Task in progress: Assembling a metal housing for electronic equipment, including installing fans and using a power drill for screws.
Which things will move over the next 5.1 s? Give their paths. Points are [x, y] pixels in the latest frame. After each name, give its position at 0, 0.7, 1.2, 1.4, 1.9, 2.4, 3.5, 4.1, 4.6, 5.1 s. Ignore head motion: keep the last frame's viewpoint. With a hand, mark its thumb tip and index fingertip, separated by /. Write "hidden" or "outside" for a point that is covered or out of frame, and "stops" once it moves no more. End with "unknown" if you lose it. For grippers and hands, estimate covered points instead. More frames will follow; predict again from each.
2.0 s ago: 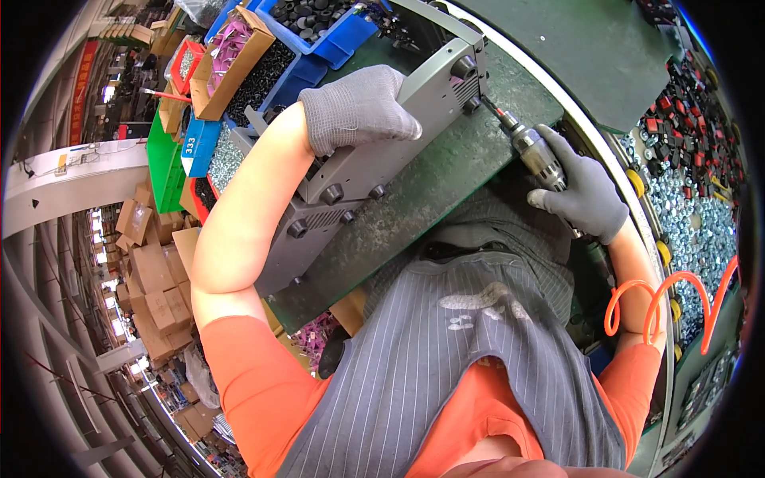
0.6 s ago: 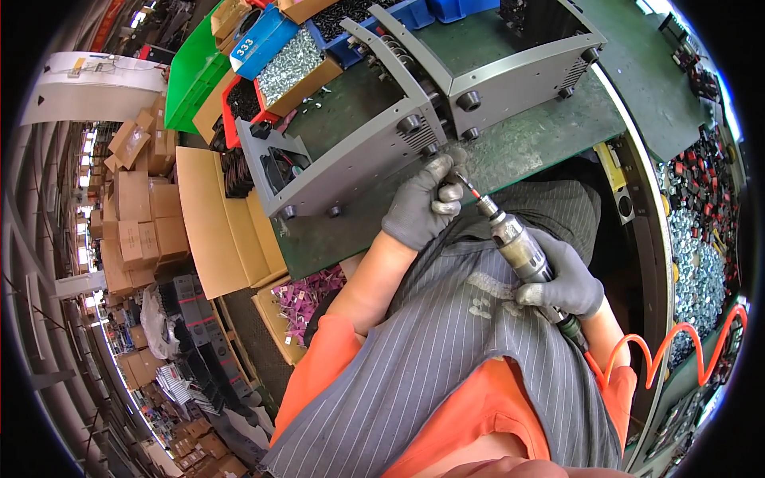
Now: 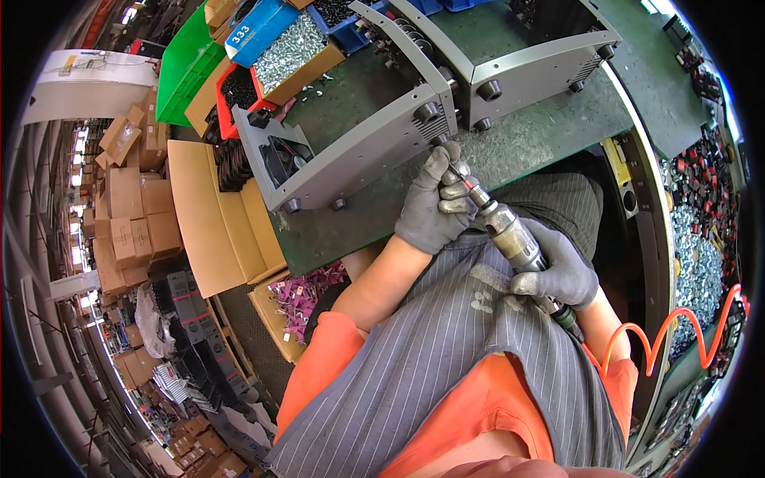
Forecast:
pneumatic screwdriver: [516, 241] [520, 219] [511, 207] [518, 206] [514, 194] [530, 229] [527, 243] [534, 208] [528, 194] [541, 221]
gray metal housing with fan and feet: [359, 149] [359, 149] [371, 148] [379, 148] [377, 152] [384, 137] [384, 137] [384, 137] [391, 149] [367, 150]
left hand: [440, 150]/[455, 153] [462, 187]/[460, 179] [390, 149]/[378, 117] [398, 158]/[395, 131] [395, 150]/[393, 131] [445, 172]/[465, 166] [442, 154]/[463, 161] [456, 153]/[439, 145] [417, 96]/[393, 109] [441, 175]/[466, 159]
right hand: [516, 291]/[506, 226] [514, 262]/[507, 205] [510, 242]/[497, 196] [518, 239]/[504, 196] [508, 237]/[508, 186] [532, 278]/[522, 215] [537, 294]/[517, 231] [540, 264]/[519, 195] [537, 237]/[509, 188] [547, 274]/[529, 206]

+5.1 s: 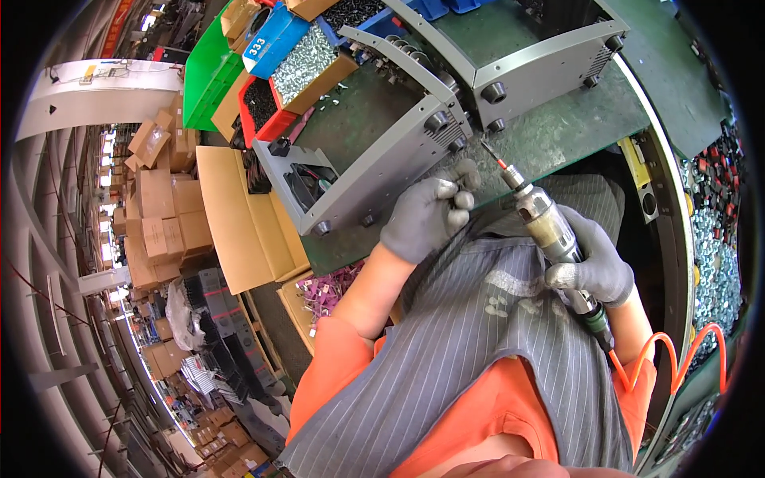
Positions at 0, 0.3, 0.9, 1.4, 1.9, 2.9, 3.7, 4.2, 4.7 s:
pneumatic screwdriver: [547, 227] [544, 244] [525, 245] [519, 247] [522, 241] [521, 210] [520, 209] [532, 222] [667, 281]
gray metal housing with fan and feet: [377, 161] [377, 161] [377, 161] [377, 161] [377, 161] [379, 168] [388, 173] [381, 177] [380, 158]
left hand: [450, 182]/[475, 165] [453, 171]/[478, 166] [436, 164]/[465, 168] [446, 158]/[473, 177] [452, 153]/[473, 175] [432, 145]/[445, 131] [427, 129]/[426, 119] [271, 94]/[269, 93] [275, 128]/[275, 116]
right hand: [550, 282]/[537, 211] [544, 294]/[535, 225] [527, 298]/[519, 228] [523, 296]/[510, 236] [525, 289]/[523, 222] [516, 250]/[523, 176] [521, 250]/[528, 176] [535, 264]/[537, 194] [666, 263]/[656, 256]

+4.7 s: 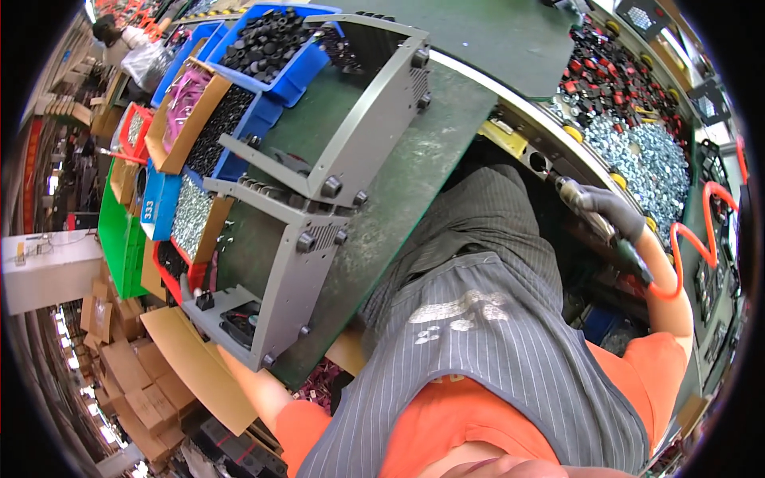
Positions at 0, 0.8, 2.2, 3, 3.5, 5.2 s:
pneumatic screwdriver: [592, 213] [558, 150] stops
gray metal housing with fan and feet: [371, 119] [361, 135] outside stops
gray metal housing with fan and feet: [287, 275] [281, 301] outside outside stops
green conveyor pallet: [502, 36] [502, 36] [484, 50] [404, 8] outside outside
red and black rocker switches: hidden hidden hidden hidden [596, 90] [475, 63]
left hand: [194, 284]/[190, 272] [181, 318]/[190, 303] outside [364, 101]/[357, 82] [353, 98]/[350, 80] [451, 57]/[459, 48]
right hand: [581, 200]/[570, 199] [420, 98]/[377, 45] [575, 82]/[568, 76] [446, 46]/[447, 50] [600, 103]/[598, 102] [686, 211]/[693, 212]

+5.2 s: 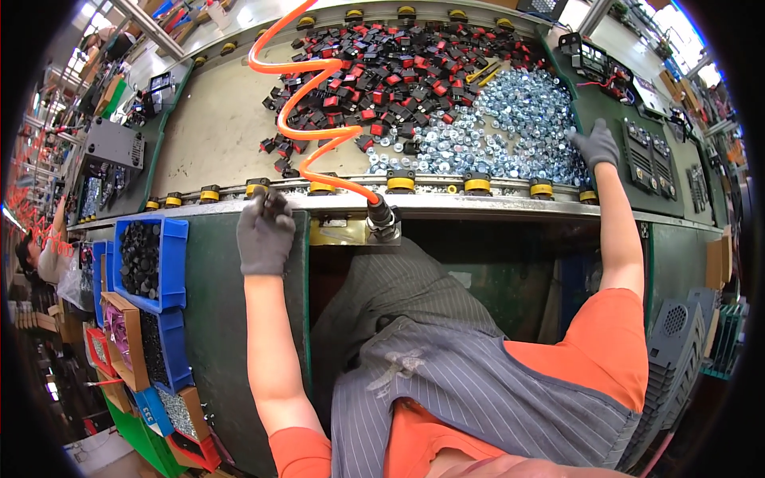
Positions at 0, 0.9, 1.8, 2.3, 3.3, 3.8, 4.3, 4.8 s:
green conveyor pallet: [628, 149] [469, 132] [301, 128] [324, 118] [376, 116] [371, 128] stops
red and black rocker switches: [269, 203] [231, 360] [223, 433] stops
pink-sleeved metal strip: hidden hidden hidden hidden [105, 307] [268, 144] [372, 86] [369, 79]
pink-sleeved metal strip: hidden hidden hidden hidden [104, 344] [299, 177] hidden hidden
left hand: [259, 199]/[262, 183] [224, 362]/[216, 348] [210, 436]/[201, 437] [131, 350]/[131, 354] [111, 336]/[114, 333] [280, 166]/[279, 168] [364, 121]/[362, 115] [376, 110]/[370, 105]
right hand: [588, 131]/[597, 125] [528, 109]/[521, 92] [440, 105]/[439, 100] [478, 109]/[478, 107] [541, 117]/[532, 113] [496, 105]/[479, 91] [409, 140]/[392, 131] [401, 146]/[396, 137]

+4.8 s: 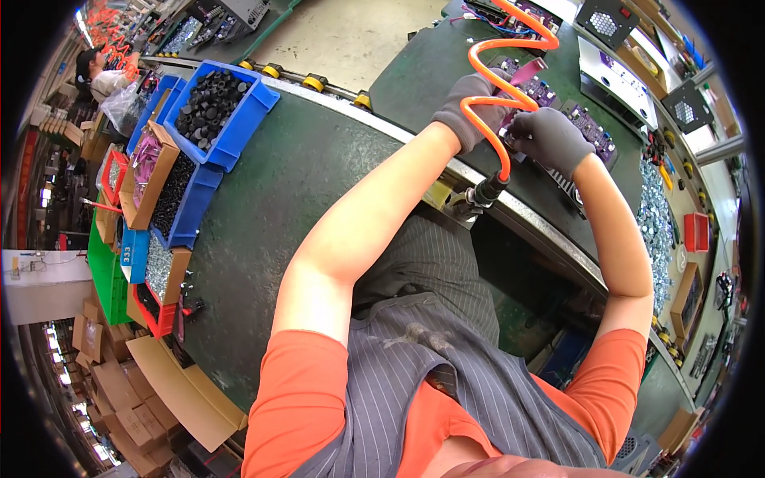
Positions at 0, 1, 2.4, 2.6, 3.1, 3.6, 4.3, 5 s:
green conveyor pallet: [508, 114] [527, 123] [393, 62] stops
pink-sleeved metal strip: [526, 72] [303, 37] stops
pink-sleeved metal strip: hidden [365, 116] [354, 94] [355, 73] [360, 56] hidden hidden [372, 51]
small silver nut: hidden hidden [457, 84] [417, 64] hidden hidden hidden hidden
left hand: [519, 101]/[514, 93] [371, 141]/[377, 127] [350, 75]/[340, 75] [351, 48]/[343, 49] [362, 42]/[354, 43] [358, 40]/[353, 38] [362, 43]/[354, 40] [401, 171]/[400, 120]
right hand: [520, 143]/[518, 133] [628, 190]/[643, 198] [462, 88]/[455, 77] [427, 67]/[414, 55] [390, 65]/[381, 63] [386, 67]/[377, 65] [378, 69]/[387, 61] [574, 134]/[581, 132]

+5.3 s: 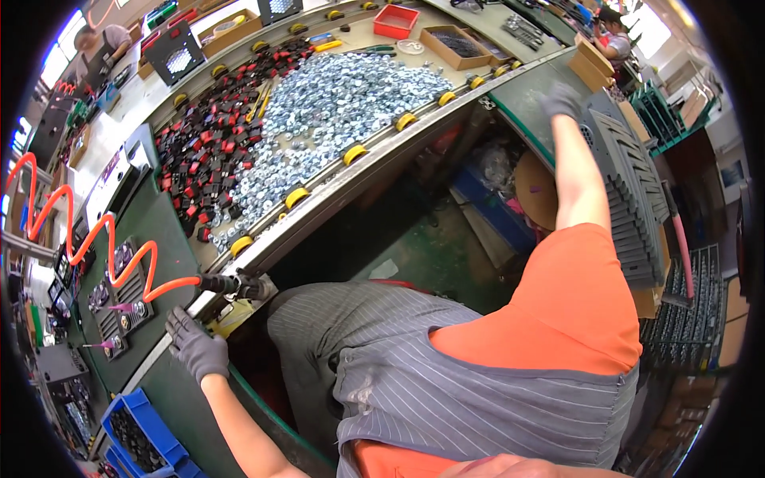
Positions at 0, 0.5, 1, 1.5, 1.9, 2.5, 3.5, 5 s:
bare gray vented metal chassis: [610, 167] [576, 146] [581, 149] [518, 99] [283, 231] [250, 442] [228, 409] [223, 402]
bare gray vented metal chassis: hidden hidden hidden hidden hidden outside [277, 466] [277, 466]
right hand: [539, 91]/[552, 87] [581, 107]/[594, 104] [581, 115]/[585, 103] [516, 70]/[521, 64] [415, 175]/[389, 146] [247, 387]/[246, 384] [215, 355]/[202, 343] [148, 437]/[129, 431]

